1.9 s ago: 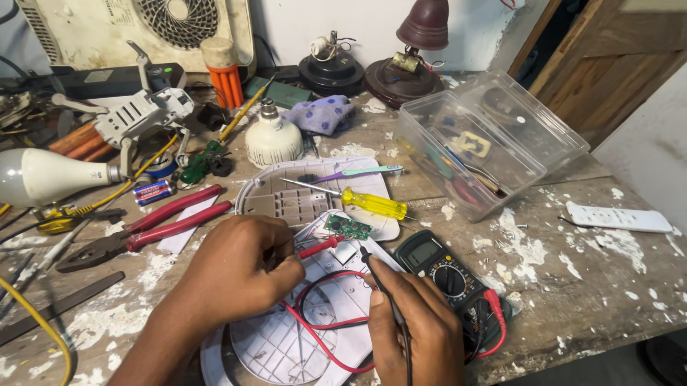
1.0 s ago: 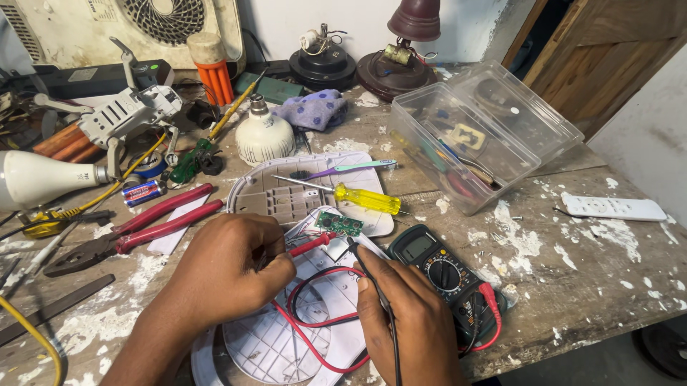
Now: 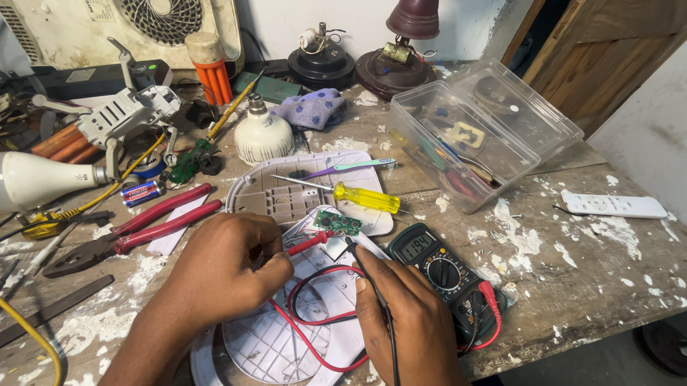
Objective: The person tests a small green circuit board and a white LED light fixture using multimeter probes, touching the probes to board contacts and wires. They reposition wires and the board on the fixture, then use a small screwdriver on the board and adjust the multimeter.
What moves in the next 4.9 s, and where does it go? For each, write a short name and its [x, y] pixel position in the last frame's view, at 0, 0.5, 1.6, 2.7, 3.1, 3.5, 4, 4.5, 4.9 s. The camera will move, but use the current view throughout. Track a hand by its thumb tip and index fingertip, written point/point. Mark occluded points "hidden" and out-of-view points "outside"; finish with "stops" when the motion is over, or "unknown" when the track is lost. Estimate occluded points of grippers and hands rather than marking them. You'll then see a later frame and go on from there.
red multimeter probe: [305, 246] [303, 247] [302, 244] [332, 251] [336, 223] [318, 186] [269, 186] [224, 178] [213, 180]
black multimeter probe: [365, 269] [360, 272] [358, 271] [394, 279] [451, 270] [361, 194] [287, 191] [239, 174] [244, 175]
left hand: [283, 267]/[266, 263] [279, 267]/[257, 264] [278, 264]/[260, 260] [304, 265]/[282, 273] [315, 254]/[299, 261] [323, 226]/[313, 238] [294, 204]/[305, 217] [254, 177]/[261, 199] [247, 168]/[254, 186]
right hand: [362, 284]/[365, 250] [356, 285]/[358, 251] [355, 283]/[357, 251] [389, 288]/[393, 261] [436, 266]/[439, 247] [375, 211]/[354, 178] [335, 222]/[287, 173] [326, 221]/[306, 249] [384, 260]/[372, 263]

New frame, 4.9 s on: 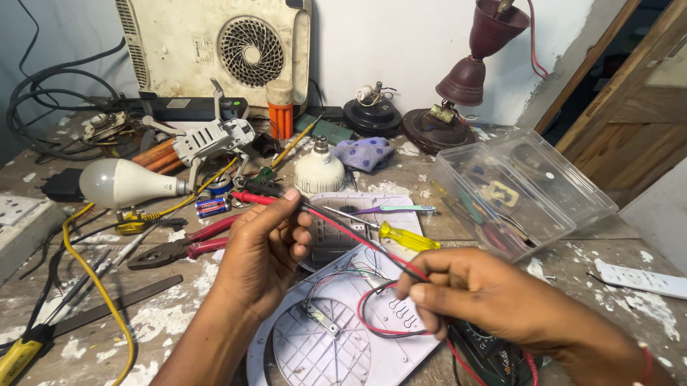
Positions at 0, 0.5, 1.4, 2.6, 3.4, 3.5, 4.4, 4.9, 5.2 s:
red multimeter probe: [260, 199] [291, 218] [394, 182] [382, 193] [403, 199] stops
black multimeter probe: [288, 198] [297, 209] hidden [407, 199] [413, 203] stops
small green circuit board: [378, 282] [378, 282] [378, 282] [378, 282] [378, 282] [378, 282] [378, 275] [387, 266] [388, 269]
left hand: [288, 192]/[292, 209] [327, 223]/[335, 228] [408, 212]/[397, 221] [384, 227]/[368, 219] [344, 224]/[327, 228] [339, 229]/[324, 233] [347, 267]/[343, 262] [347, 273]/[345, 267] [322, 269]/[314, 268]
right hand: [412, 295]/[398, 298] [487, 257]/[475, 259] [468, 273]/[467, 279] [467, 271]/[462, 259] [467, 247]/[469, 239] [463, 248]/[466, 238] [394, 291]/[392, 280] [411, 279]/[402, 265] [416, 276]/[411, 266]

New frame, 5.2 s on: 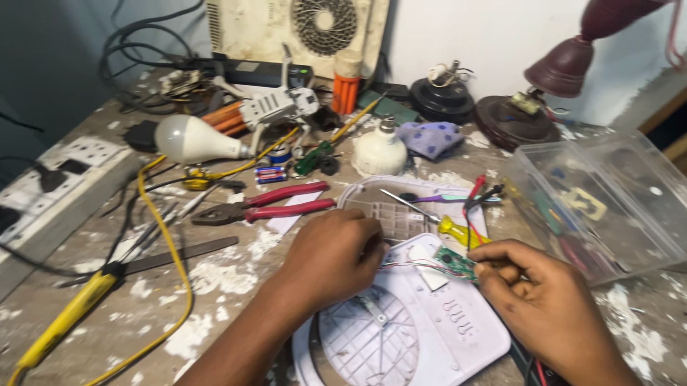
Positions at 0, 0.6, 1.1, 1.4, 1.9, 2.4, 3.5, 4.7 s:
small green circuit board: [456, 263] [458, 272] [456, 274] [453, 268] [452, 258] [453, 274] [444, 285] [452, 287]
right hand: [476, 274]/[471, 263] [479, 283]/[478, 276] [481, 282]/[485, 271] [470, 271]/[480, 260] [468, 257]/[476, 253] [470, 277]/[478, 281] [468, 311]/[469, 294] [478, 307]/[474, 286]

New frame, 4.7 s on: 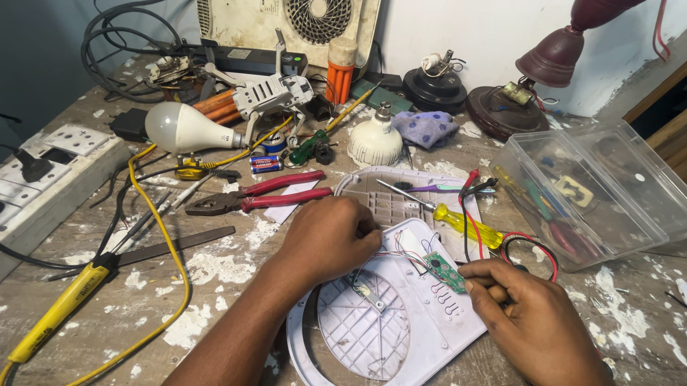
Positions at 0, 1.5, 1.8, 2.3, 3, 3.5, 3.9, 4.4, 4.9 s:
small green circuit board: [445, 272] [452, 268] [450, 269] [439, 271] [431, 273] [449, 265] [451, 261] [440, 269] [438, 278]
left hand: [372, 238]/[367, 238] [400, 269]/[400, 258] [403, 271]/[405, 259] [403, 264]/[406, 257] [401, 267]/[406, 259] [407, 265]/[408, 256] [389, 254]/[385, 246] [394, 271]/[392, 262] [392, 246]/[383, 235]
right hand: [470, 292]/[466, 272] [479, 275]/[474, 258] [477, 277]/[470, 259] [467, 283]/[462, 261] [449, 296]/[450, 274] [469, 274]/[463, 269] [470, 270]/[469, 263] [470, 282]/[469, 276] [463, 296]/[463, 285]

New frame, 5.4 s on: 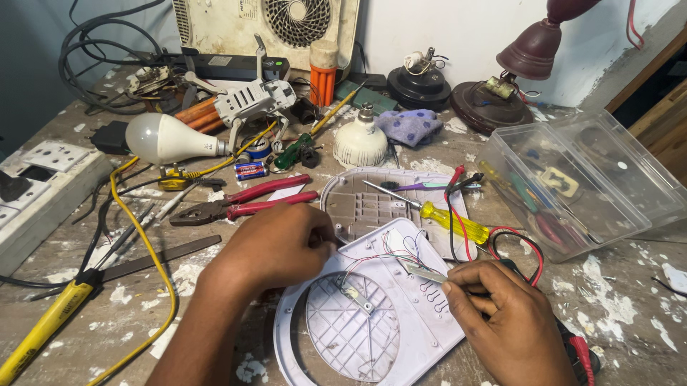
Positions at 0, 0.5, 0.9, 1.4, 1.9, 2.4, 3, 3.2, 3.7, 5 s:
small green circuit board: [426, 273] [425, 272] [423, 273] [426, 279] [430, 284] [430, 288] [432, 290] [432, 289] [433, 281] [441, 271]
left hand: [328, 255]/[329, 244] [330, 258]/[331, 247] [335, 243]/[334, 232] [337, 244]/[336, 233] [342, 234]/[343, 221] [393, 275]/[396, 257] [403, 288]/[402, 277] [397, 286]/[404, 275] [396, 272]/[407, 252] [405, 252]/[423, 232]
right hand: [451, 291]/[454, 280] [449, 290]/[453, 278] [446, 291]/[450, 277] [435, 298]/[447, 274] [435, 312]/[448, 283] [434, 312]/[448, 286] [434, 311]/[449, 283] [435, 311]/[449, 283] [439, 302]/[455, 275] [458, 285]/[464, 263]

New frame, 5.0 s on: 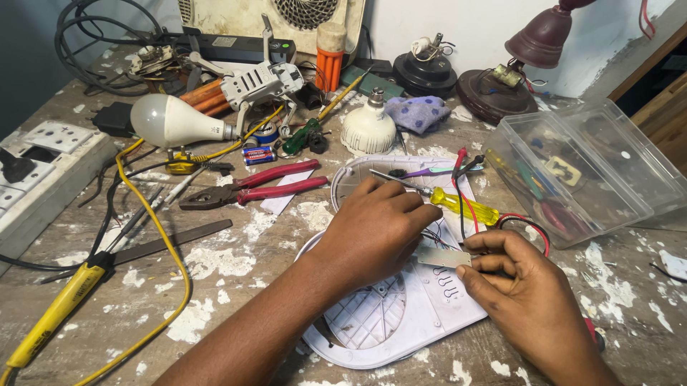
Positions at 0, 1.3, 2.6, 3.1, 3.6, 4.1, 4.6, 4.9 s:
small green circuit board: [443, 257] [443, 254] [441, 264] [437, 266] [433, 274] stops
white LED light fixture housing: [392, 289] [392, 289] [392, 289] [392, 289] [389, 288] [389, 289] [384, 294] [381, 300]
left hand: [411, 238]/[429, 219] [415, 250]/[432, 225] [407, 275]/[433, 230] [404, 268]/[417, 217] [377, 227]/[373, 217] [373, 227]/[378, 221] [371, 231]/[371, 225] [368, 234]/[372, 226]
right hand: [462, 271]/[468, 249] [466, 251]/[465, 228] [458, 285]/[461, 249] [469, 254]/[474, 237] [435, 220]/[453, 228] [440, 216]/[452, 221] [437, 222]/[453, 225] [439, 228]/[445, 230]

